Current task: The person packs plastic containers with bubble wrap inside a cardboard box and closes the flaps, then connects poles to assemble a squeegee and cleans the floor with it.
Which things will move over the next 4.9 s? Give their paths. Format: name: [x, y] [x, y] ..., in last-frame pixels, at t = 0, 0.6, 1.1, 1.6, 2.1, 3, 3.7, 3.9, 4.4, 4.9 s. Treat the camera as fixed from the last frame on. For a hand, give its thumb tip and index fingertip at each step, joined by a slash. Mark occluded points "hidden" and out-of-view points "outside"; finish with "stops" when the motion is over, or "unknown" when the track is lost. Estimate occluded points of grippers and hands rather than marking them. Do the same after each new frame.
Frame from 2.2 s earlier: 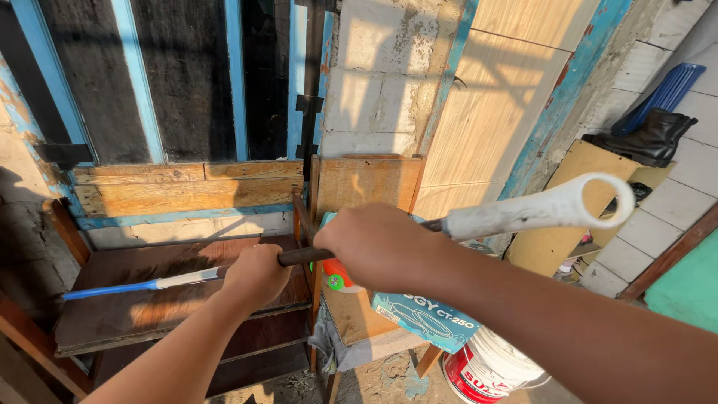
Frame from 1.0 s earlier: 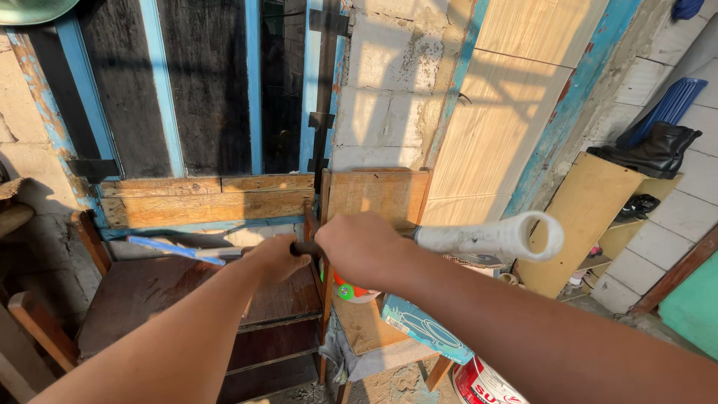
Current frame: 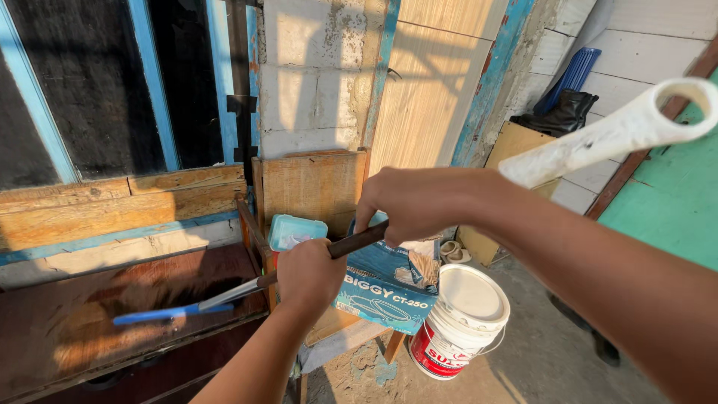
broom with blue head and dark pole: [342, 246] [269, 243] [214, 285] [292, 203] [356, 262] [227, 305] [282, 250] [264, 287] [234, 227] [272, 305]
left hand: [344, 250]/[335, 262] [275, 239]/[267, 251] [238, 281]/[228, 283] [306, 208]/[291, 221] [379, 257]/[366, 269] [248, 308]/[231, 310] [298, 255]/[284, 261] [275, 291]/[263, 289] [244, 238]/[235, 244] [278, 304]/[270, 319]
right hand: [394, 246]/[365, 239] [315, 245]/[303, 245] [265, 278]/[255, 276] [373, 184]/[338, 172] [456, 212]/[417, 205] [270, 305]/[275, 304] [333, 255]/[328, 258] [318, 287]/[314, 288] [298, 216]/[273, 221] [345, 291]/[300, 280]

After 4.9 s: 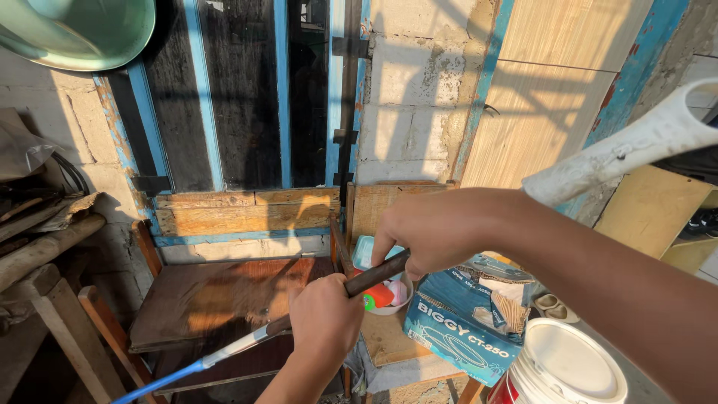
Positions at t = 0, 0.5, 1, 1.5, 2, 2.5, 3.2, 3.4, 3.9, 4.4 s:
broom with blue head and dark pole: [352, 286] [435, 264] [529, 261] [470, 297] [397, 223] [395, 237] [393, 213] [382, 191] [322, 209] [347, 212]
left hand: [356, 290]/[349, 301] [435, 264]/[420, 273] [509, 267]/[499, 283] [464, 301]/[447, 305] [401, 234]/[385, 232] [416, 240]/[401, 250] [415, 212]/[400, 229] [409, 192]/[396, 206] [332, 217]/[327, 222] [354, 216]/[346, 218]
right hand: [413, 283]/[378, 268] [501, 268]/[496, 273] [645, 268]/[591, 253] [542, 304]/[528, 307] [459, 222]/[425, 215] [473, 216]/[443, 206] [469, 178]/[436, 181] [472, 154]/[446, 149] [370, 195]/[346, 196] [383, 214]/[372, 212]

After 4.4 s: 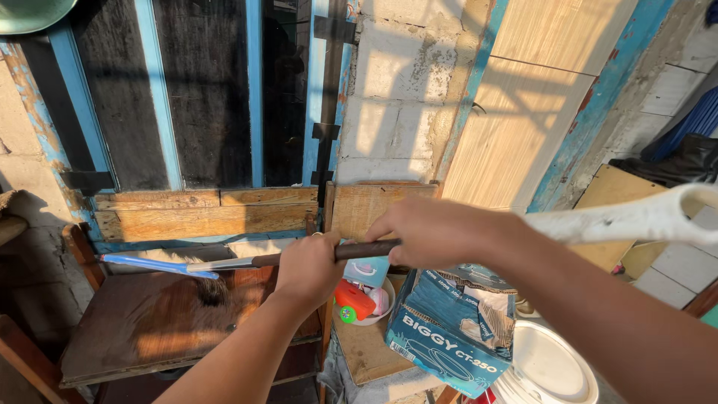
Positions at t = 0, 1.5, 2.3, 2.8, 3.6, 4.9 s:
broom with blue head and dark pole: [342, 251] outside outside outside outside outside
left hand: [347, 251]/[338, 253] outside outside outside outside outside
right hand: [394, 263]/[377, 256] outside outside outside outside outside

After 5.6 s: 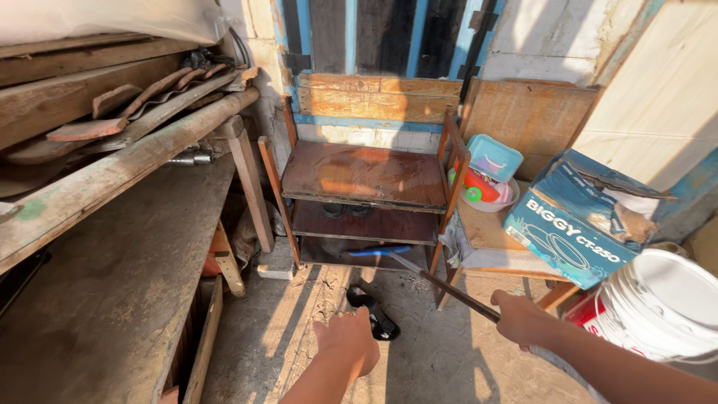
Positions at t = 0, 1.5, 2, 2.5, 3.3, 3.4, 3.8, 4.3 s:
broom with blue head and dark pole: [462, 297] [436, 319] [418, 326] [403, 271] [435, 289] [422, 277] [387, 305] [406, 287]
left hand: [360, 343]/[362, 327] [337, 357]/[328, 332] [312, 368]/[304, 340] [274, 379]/[266, 353] [309, 358]/[301, 332] [305, 361]/[300, 341] [307, 362]/[298, 335] [302, 354]/[296, 328]
right hand: [515, 331]/[497, 304] [458, 365]/[452, 340] [455, 382]/[449, 359] [420, 296]/[422, 298] [457, 314]/[459, 313] [444, 304]/[442, 305] [417, 330]/[407, 310] [422, 312]/[423, 314]

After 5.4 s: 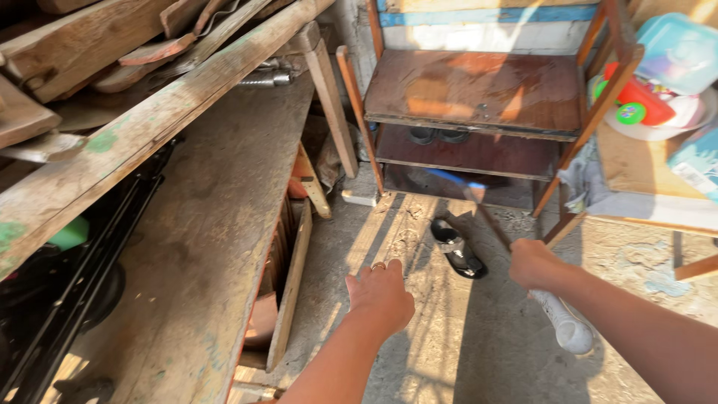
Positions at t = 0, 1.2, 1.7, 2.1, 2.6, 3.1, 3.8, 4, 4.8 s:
broom with blue head and dark pole: [500, 233] [512, 226] [536, 249] [705, 166] [580, 103] [586, 67] outside [629, 48] outside
left hand: [400, 299]/[393, 276] [402, 305]/[392, 288] [475, 290]/[480, 243] [652, 160]/[657, 163] [494, 110]/[493, 106] [521, 111]/[497, 118] [579, 76]/[551, 80] [526, 90]/[512, 90] outside/[698, 18]
right hand: [520, 267]/[519, 261] [526, 257]/[528, 250] [627, 293]/[590, 258] outside [661, 101]/[623, 78] outside/[675, 32] outside outside/[709, 19] outside

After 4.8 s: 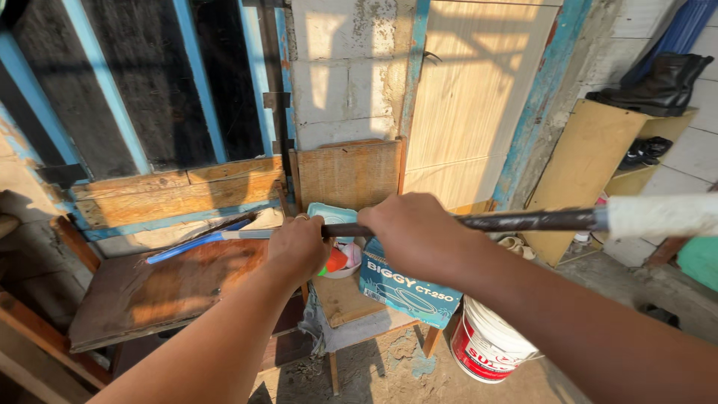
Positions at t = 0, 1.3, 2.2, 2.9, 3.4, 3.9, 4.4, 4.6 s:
broom with blue head and dark pole: [342, 230] [321, 206] [217, 236] [260, 239] [305, 189] [319, 236] [329, 229] [368, 223]
left hand: [334, 239]/[321, 233] [326, 215]/[315, 223] [229, 247]/[225, 252] [270, 248]/[265, 252] [302, 208]/[293, 217] [316, 252]/[306, 262] [333, 241]/[329, 244] [372, 238]/[364, 246]
right hand: [388, 238]/[374, 233] [330, 199]/[331, 202] [232, 230]/[223, 230] [283, 241]/[272, 237] [343, 173]/[329, 170] [357, 218]/[342, 214] [351, 217]/[340, 220] [421, 196]/[406, 190]

